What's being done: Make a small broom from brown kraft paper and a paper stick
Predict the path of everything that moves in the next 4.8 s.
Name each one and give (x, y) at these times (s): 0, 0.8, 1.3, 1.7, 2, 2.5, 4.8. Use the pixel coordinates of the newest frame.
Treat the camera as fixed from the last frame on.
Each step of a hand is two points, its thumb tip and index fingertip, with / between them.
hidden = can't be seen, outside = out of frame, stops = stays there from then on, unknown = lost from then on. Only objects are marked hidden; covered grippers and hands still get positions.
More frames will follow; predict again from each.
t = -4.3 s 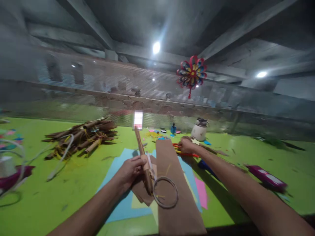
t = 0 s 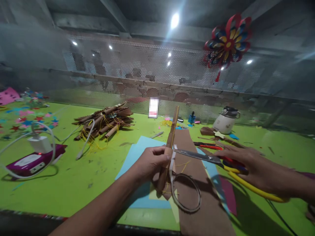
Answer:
brown kraft paper broom: (168, 152) (171, 155) (171, 156) (172, 157) (168, 153) hidden (161, 146)
yellow-handled scissors: (227, 168) (225, 171) (226, 172) (227, 168) (216, 157) (196, 148) hidden
thin roll of double-sided tape: (186, 193) (186, 196) (186, 197) (186, 197) (186, 191) hidden (183, 186)
left hand: (173, 161)/(175, 157) (175, 166)/(173, 164) (174, 167)/(177, 162) (174, 168)/(178, 162) (173, 157)/(173, 154) unknown
right hand: (228, 169)/(211, 156) (234, 172)/(214, 160) (234, 176)/(215, 161) (232, 169)/(213, 156) (219, 158)/(214, 151) (188, 140)/(187, 142) unknown

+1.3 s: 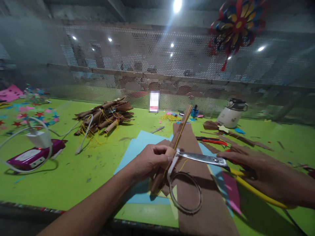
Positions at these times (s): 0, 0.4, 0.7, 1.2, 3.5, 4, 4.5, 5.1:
brown kraft paper broom: (170, 152) (171, 153) (166, 148) hidden (159, 141) (159, 141) (153, 141) (156, 144)
yellow-handled scissors: (229, 168) (231, 164) (219, 152) (197, 143) hidden (217, 157) (214, 152) (204, 149)
thin roll of double-sided tape: (186, 193) (186, 192) (187, 186) hidden (183, 181) (183, 181) (188, 143) (188, 143)
left hand: (173, 164)/(176, 158) (173, 164)/(177, 158) (172, 153)/(173, 149) unknown
right hand: (238, 172)/(217, 156) (237, 165)/(216, 151) (222, 153)/(217, 146) (189, 135)/(188, 136) unknown

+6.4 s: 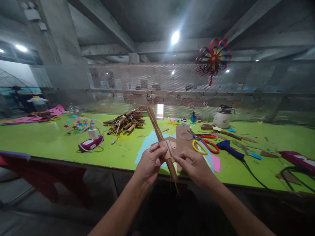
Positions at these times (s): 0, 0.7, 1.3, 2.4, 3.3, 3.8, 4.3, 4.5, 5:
brown kraft paper broom: (163, 146) (171, 167) (179, 173) (180, 182) (175, 174) (171, 172) (162, 170) (161, 173) (165, 175)
black power cord with plug: (294, 178) (294, 178) (294, 178) (294, 178) (292, 176) (290, 173) (292, 187) (295, 200) (295, 200)
left hand: (168, 147)/(169, 143) (177, 169)/(180, 160) (187, 177)/(189, 168) (191, 185)/(191, 175) (185, 180)/(183, 165) (181, 179)/(178, 164) (167, 176)/(165, 161) (169, 177)/(168, 164) (168, 175)/(171, 169)
right hand: (177, 156)/(179, 164) (238, 201)/(248, 214) (215, 198)/(225, 215) (202, 210)/(204, 216) (288, 158)/(297, 160) (280, 151)/(288, 152) unknown

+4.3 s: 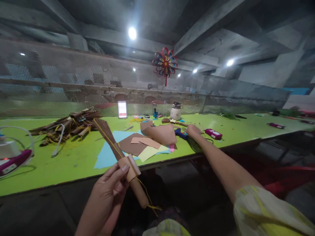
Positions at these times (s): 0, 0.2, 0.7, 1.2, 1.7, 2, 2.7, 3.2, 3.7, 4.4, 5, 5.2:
brown kraft paper broom: (125, 165) (125, 168) (128, 168) (133, 170) (133, 169) (134, 163) (134, 166) (134, 166) (135, 167) (183, 191) stops
left hand: (131, 168)/(129, 157) (132, 168)/(131, 158) (131, 167)/(134, 161) (139, 167)/(140, 163) (142, 171)/(143, 163) (147, 180)/(145, 169) (146, 182)/(144, 171) (145, 182)/(144, 171) (145, 183)/(145, 174) (139, 191)/(144, 176) stops

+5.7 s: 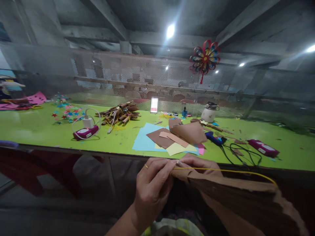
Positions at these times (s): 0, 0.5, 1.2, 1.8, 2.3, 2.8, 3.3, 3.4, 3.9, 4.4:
brown kraft paper broom: (217, 187) (190, 157) (170, 146) (165, 157) stops
left hand: (170, 175)/(179, 163) (173, 173)/(178, 164) (175, 171)/(176, 165) (174, 167)/(174, 161) (176, 168)/(177, 164) (171, 162)/(171, 158) (172, 162)/(171, 158) (172, 162)/(171, 158) (172, 162)/(171, 159) (174, 164)/(174, 159)
right hand: (181, 167)/(176, 167) (179, 164)/(177, 171) (176, 162)/(175, 168) (173, 161)/(174, 162) (173, 157)/(178, 162) (180, 175)/(181, 177) (182, 174)/(177, 176) stops

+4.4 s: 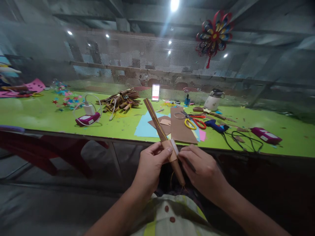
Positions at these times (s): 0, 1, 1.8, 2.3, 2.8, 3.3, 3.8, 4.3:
right hand: (183, 157)/(177, 160) (181, 157)/(176, 160) (180, 157)/(176, 161) (180, 155)/(178, 162) (176, 157)/(176, 163) (175, 156)/(177, 164) (180, 158)/(179, 165) (183, 158)/(180, 162)

